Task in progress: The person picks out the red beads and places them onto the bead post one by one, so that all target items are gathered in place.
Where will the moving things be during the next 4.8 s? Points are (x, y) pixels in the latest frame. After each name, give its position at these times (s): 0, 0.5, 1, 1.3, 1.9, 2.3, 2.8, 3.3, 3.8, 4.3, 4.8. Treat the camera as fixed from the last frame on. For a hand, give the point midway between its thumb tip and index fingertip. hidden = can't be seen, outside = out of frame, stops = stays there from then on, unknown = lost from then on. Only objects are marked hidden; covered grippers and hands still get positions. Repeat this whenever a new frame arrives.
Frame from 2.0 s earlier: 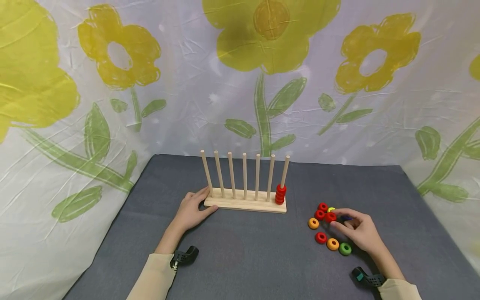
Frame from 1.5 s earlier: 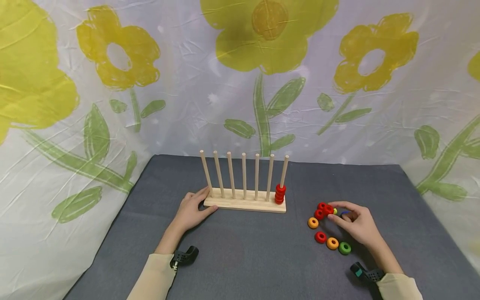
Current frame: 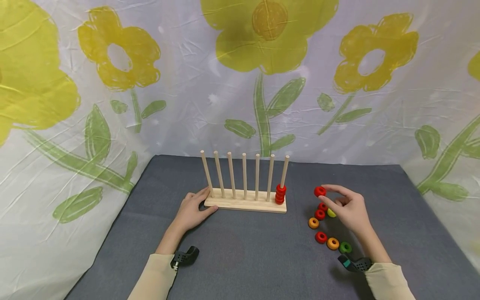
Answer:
red wooden bead: (320, 192) (314, 187) (309, 184) (306, 181) (302, 175) (300, 173) (300, 168) (299, 159) (296, 154) (289, 153) (288, 156)
right hand: (313, 192) (308, 188) (303, 184) (300, 183) (296, 177) (294, 175) (294, 169) (293, 162) (290, 157) (283, 155) (281, 158)

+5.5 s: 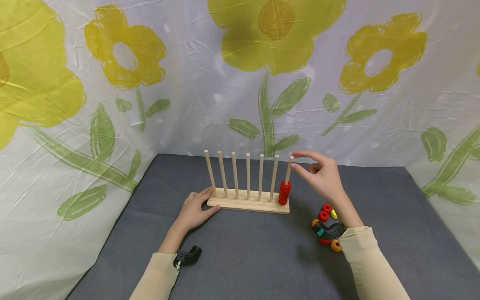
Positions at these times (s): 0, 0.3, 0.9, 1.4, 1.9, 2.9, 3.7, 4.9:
right hand: (285, 160) (291, 163) (317, 180) (328, 208) (322, 219) (317, 216) (323, 213) (315, 216)

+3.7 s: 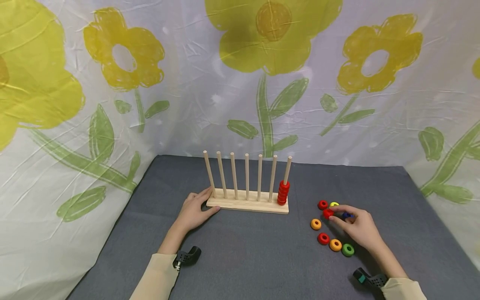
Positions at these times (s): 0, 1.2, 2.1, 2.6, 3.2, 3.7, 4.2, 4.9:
red wooden bead: (329, 214) (323, 217) (328, 218) (331, 206) (331, 198) (328, 193) (322, 189) (313, 182)
right hand: (321, 213) (314, 216) (319, 218) (322, 208) (323, 199) (320, 194) (313, 189) (305, 182)

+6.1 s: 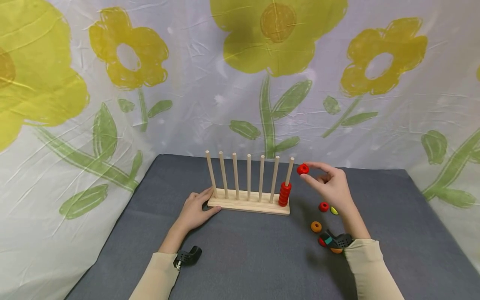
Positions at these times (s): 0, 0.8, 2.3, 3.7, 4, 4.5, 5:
red wooden bead: (303, 169) (303, 159) (292, 158) (287, 182) stops
right hand: (296, 170) (297, 160) (285, 159) (285, 161) (285, 161) (297, 158) (319, 175)

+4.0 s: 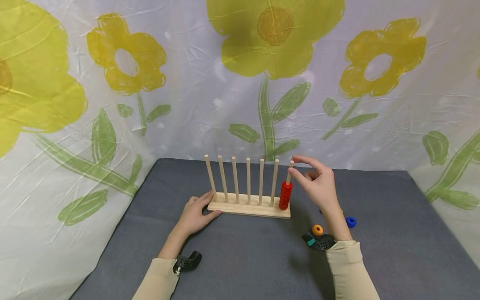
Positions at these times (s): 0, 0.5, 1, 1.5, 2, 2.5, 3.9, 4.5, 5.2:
red wooden bead: (325, 210) (325, 210) (325, 210) (325, 210) (325, 210) (325, 210) (329, 206) (332, 203) (330, 198)
right hand: (284, 164) (296, 161) (319, 177) (323, 198) (320, 204) (319, 207) (321, 204) (323, 202) (320, 198)

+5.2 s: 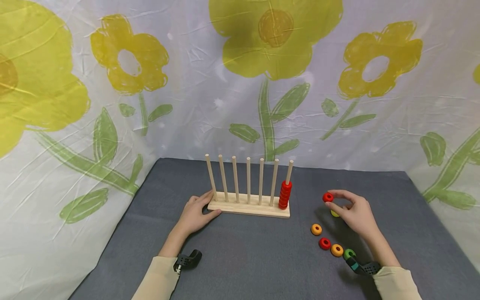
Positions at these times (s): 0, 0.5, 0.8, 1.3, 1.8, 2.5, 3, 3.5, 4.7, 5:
red wooden bead: (329, 197) (321, 191) (315, 185) (304, 177) (298, 169) (298, 158) (293, 159) (291, 163) (287, 180) (287, 180)
right hand: (319, 197) (311, 191) (306, 186) (296, 177) (291, 170) (290, 160) (286, 160) (284, 164) stops

